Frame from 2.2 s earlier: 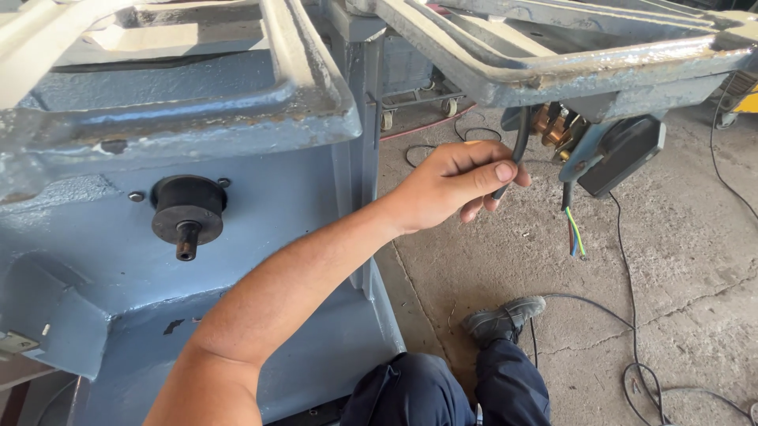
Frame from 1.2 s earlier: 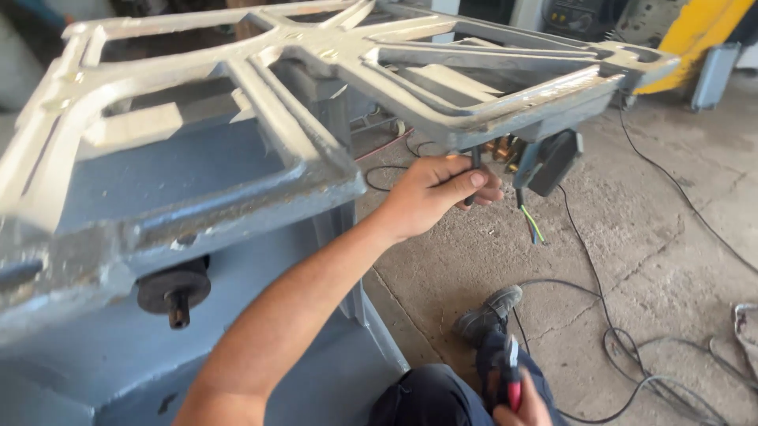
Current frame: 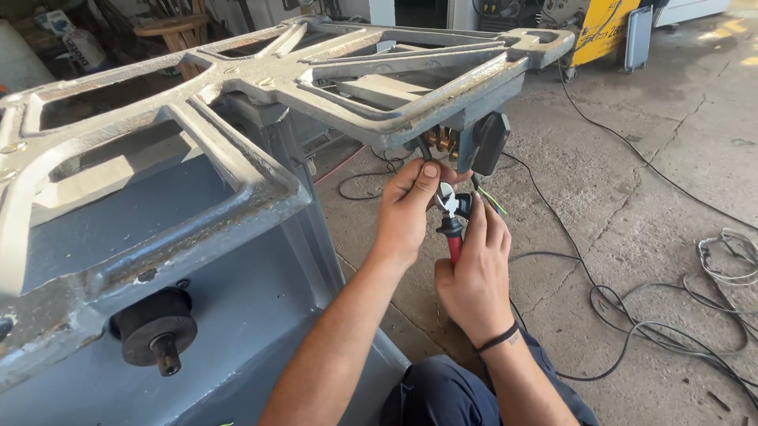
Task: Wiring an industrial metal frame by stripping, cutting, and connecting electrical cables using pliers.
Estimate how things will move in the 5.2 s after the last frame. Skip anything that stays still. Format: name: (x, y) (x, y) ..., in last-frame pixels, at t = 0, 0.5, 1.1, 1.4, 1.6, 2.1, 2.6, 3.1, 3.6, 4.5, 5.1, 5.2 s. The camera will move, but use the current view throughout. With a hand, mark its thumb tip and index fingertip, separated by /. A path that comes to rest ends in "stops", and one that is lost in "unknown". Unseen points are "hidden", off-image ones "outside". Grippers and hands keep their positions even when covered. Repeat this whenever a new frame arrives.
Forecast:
red and black cutting pliers: (455, 221) (455, 221) (459, 218) (464, 218) (460, 218) (467, 214) (468, 214) (471, 216) (466, 217) (459, 211) (464, 211) (465, 208)
left hand: (433, 161)/(452, 174) (417, 168)/(445, 184) (397, 177)/(447, 182) (401, 181)/(453, 185) (400, 179)/(446, 186) (441, 159)/(442, 173) (439, 158)/(446, 172) stops
right hand: (451, 268)/(476, 196) (449, 271)/(482, 195) (459, 268)/(485, 186) (465, 266)/(485, 190) (461, 263)/(478, 197) (471, 252)/(489, 189) (473, 255)/(488, 184) (477, 249)/(484, 193) (474, 248)/(470, 205) (467, 253)/(479, 183) (471, 248)/(489, 180) (473, 249)/(491, 178)

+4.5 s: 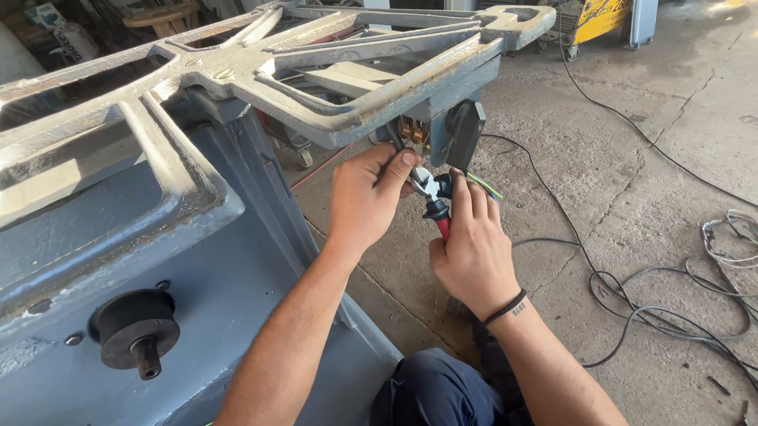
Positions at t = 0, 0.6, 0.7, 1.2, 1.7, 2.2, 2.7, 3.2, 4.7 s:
right hand: (448, 247)/(459, 174) (453, 241)/(470, 171) (455, 243)/(471, 169) (456, 243)/(472, 171) (450, 239)/(455, 184) (451, 236)/(456, 182) (443, 227)/(446, 184) (435, 226)/(437, 202) (435, 245)/(453, 182)

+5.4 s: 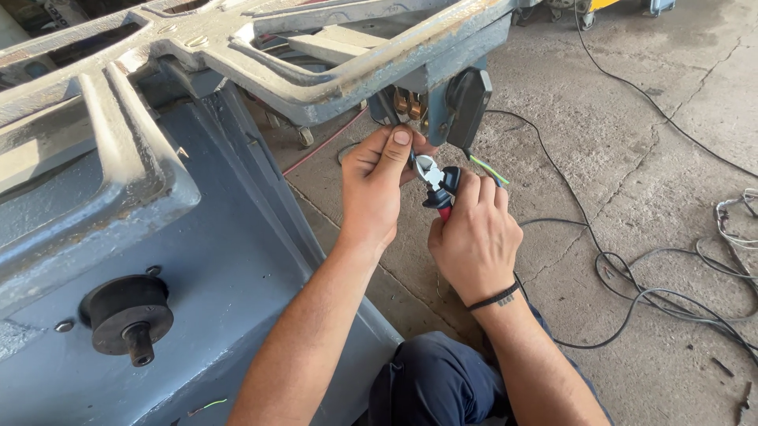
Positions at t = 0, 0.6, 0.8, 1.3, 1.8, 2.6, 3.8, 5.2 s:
red and black cutting pliers: (443, 195) (442, 197) (440, 198) (424, 210) (424, 220) (444, 194) (436, 177) (439, 173)
left hand: (402, 131)/(421, 143) (395, 132)/(416, 145) (394, 134)/(416, 147) (397, 129)/(419, 149) (417, 121)/(424, 167) (409, 121)/(428, 142) (393, 130)/(441, 120) (390, 135)/(441, 113)
right hand: (445, 225)/(466, 172) (448, 237)/(459, 164) (450, 238)/(455, 177) (416, 252)/(407, 220) (411, 255)/(396, 232) (440, 233)/(446, 170) (443, 220)/(460, 144) (448, 213)/(468, 146)

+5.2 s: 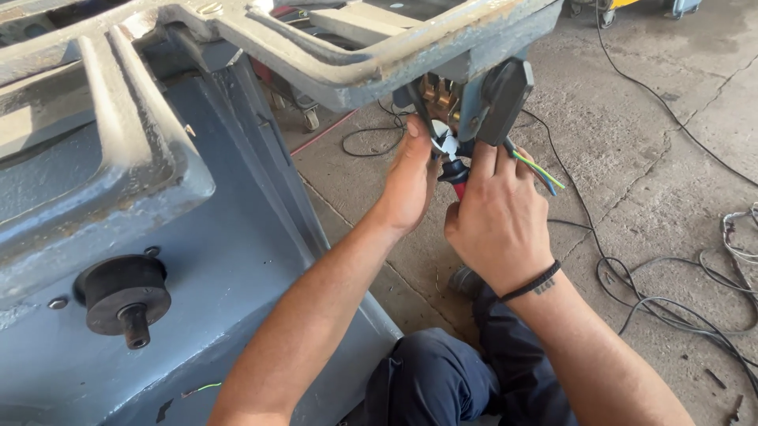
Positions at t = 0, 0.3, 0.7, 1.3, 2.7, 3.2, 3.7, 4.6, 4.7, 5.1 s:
red and black cutting pliers: (457, 169) (455, 172) (446, 172) (451, 172) (473, 206) (517, 306) (544, 366) (431, 168) (428, 173) (432, 165)
thick black cable: (424, 115) (423, 119) (422, 119) (424, 118) (417, 121) (418, 128) (410, 133) (406, 126) (406, 127) (403, 132)
left hand: (413, 126)/(467, 106) (407, 125)/(472, 120) (391, 125)/(458, 118) (425, 136)/(461, 110) (429, 143)/(451, 134) (429, 165)/(431, 155) (417, 170)/(425, 161) (396, 170)/(390, 183) stops
right hand: (463, 211)/(490, 142) (462, 209)/(481, 150) (445, 211)/(460, 160) (451, 208)/(468, 146) (462, 231)/(458, 207) unknown

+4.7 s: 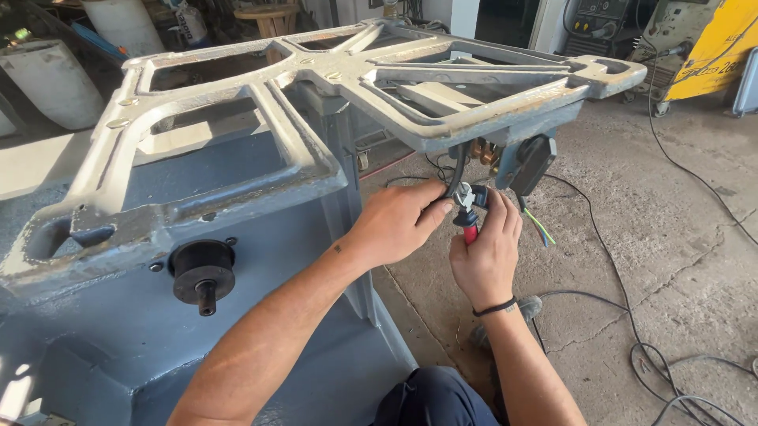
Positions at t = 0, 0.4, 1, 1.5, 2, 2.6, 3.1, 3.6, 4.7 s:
red and black cutting pliers: (469, 213) (473, 207) (498, 221) (476, 221) (490, 218) (489, 214) (486, 213) (490, 218) (480, 216)
left hand: (444, 202)/(440, 211) (445, 206)/(441, 211) (444, 202)/(441, 210) (455, 199)/(461, 196) (472, 202)/(473, 195) (469, 201)/(472, 199) (460, 199)/(470, 197) (462, 199)/(473, 195) (455, 200)/(468, 192)
right hand: (469, 243)/(491, 190) (473, 236)/(497, 183) (472, 248)/(472, 224) (470, 265)/(486, 203) (487, 259)/(515, 203) (484, 252)/(513, 200) (479, 255)/(511, 199) (487, 254)/(504, 210) (475, 245)/(490, 207)

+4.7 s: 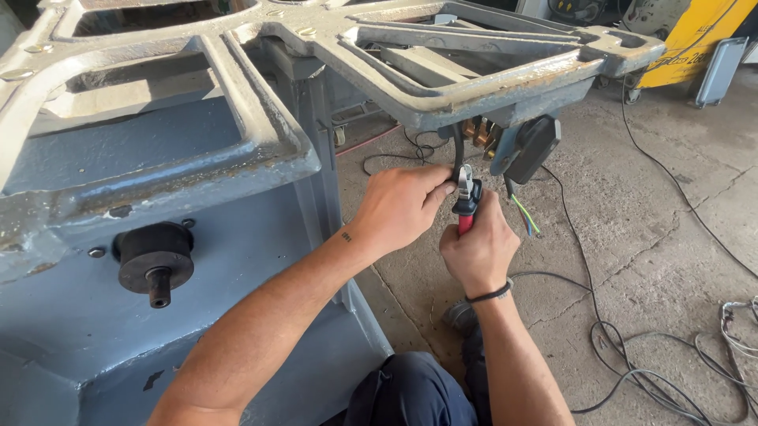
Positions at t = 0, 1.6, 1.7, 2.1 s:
red and black cutting pliers: (467, 202) hidden (505, 397) (492, 386)
left hand: (445, 186)/(458, 177) (458, 186)/(446, 178) (467, 179)/(445, 169) (450, 167)/(423, 178)

